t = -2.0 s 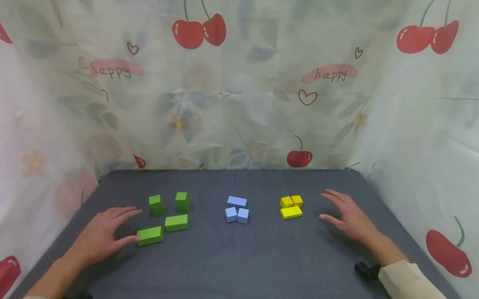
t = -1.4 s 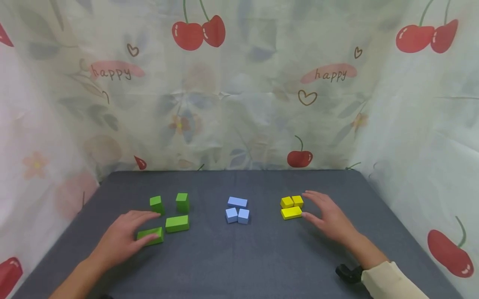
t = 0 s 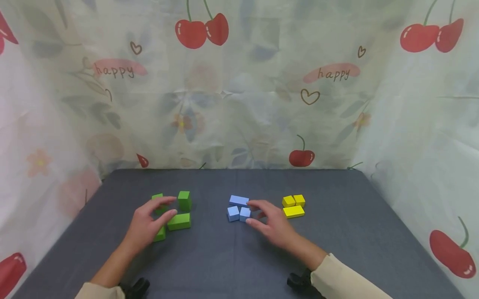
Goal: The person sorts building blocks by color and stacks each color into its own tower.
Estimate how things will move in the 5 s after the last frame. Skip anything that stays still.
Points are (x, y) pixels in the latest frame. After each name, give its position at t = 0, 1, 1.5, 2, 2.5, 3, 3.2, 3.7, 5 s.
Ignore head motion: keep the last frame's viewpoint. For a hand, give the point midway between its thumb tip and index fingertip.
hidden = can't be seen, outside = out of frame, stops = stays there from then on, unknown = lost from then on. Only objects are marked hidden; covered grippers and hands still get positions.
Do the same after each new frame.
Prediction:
left hand: (178, 203) (178, 184) (185, 185) (187, 189) (186, 192) (185, 193) (186, 194) (187, 194) (178, 191)
right hand: (246, 210) (219, 193) (208, 190) (203, 191) (200, 194) (196, 194) stops

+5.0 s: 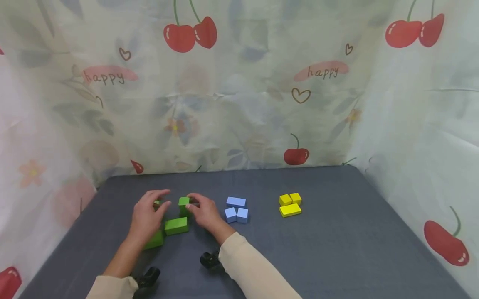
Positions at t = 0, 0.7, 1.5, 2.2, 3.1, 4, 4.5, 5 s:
green rectangular block: (156, 205) (156, 205) (156, 209) (166, 209) (174, 208) stops
left hand: (173, 195) (155, 203) (154, 202) (165, 201) (174, 200) (174, 199) (170, 204) (175, 219)

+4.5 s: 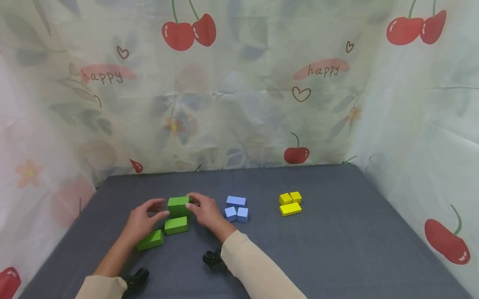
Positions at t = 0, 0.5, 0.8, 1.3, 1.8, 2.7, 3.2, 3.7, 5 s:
green rectangular block: (176, 225) (176, 225) (176, 225) (176, 225) (167, 214) (171, 199) (175, 197) stops
left hand: (170, 204) (175, 219) (175, 221) (174, 221) (164, 210) (168, 195) (172, 193) (168, 194) (156, 230)

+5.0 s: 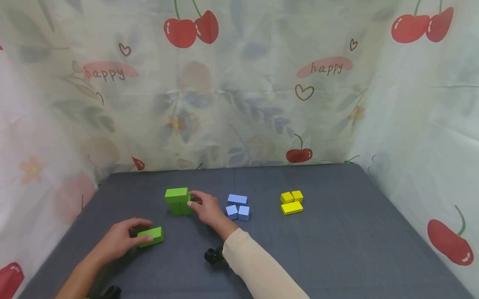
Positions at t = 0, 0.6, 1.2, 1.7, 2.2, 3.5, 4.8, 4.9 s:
green rectangular block: (150, 237) (150, 237) (150, 235) (151, 212) (157, 197) (174, 189) stops
left hand: (158, 227) (155, 234) (150, 233) (149, 211) (154, 197) (171, 186) (175, 186) (175, 186)

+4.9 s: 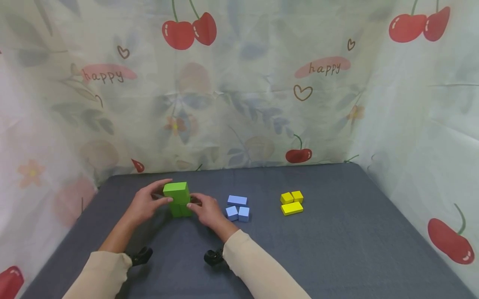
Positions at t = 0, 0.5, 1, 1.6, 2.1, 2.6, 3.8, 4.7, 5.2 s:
left hand: (175, 187) (175, 187) (175, 187) (164, 186) (169, 195) (191, 207) (226, 207) (230, 208) (231, 208)
right hand: (190, 197) (190, 197) (190, 197) (194, 196) (202, 208) (216, 216) (235, 203) stops

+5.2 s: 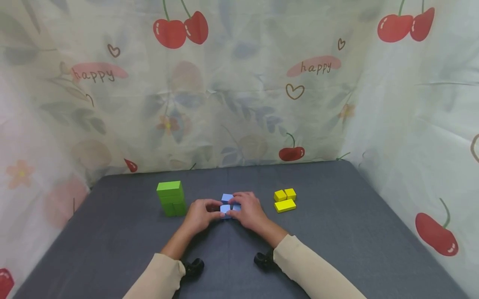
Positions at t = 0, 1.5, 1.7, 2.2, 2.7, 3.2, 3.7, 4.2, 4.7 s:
right hand: (228, 205) (237, 206) (236, 206) (235, 206) (241, 194) (240, 194) (239, 196) (240, 193) (241, 197)

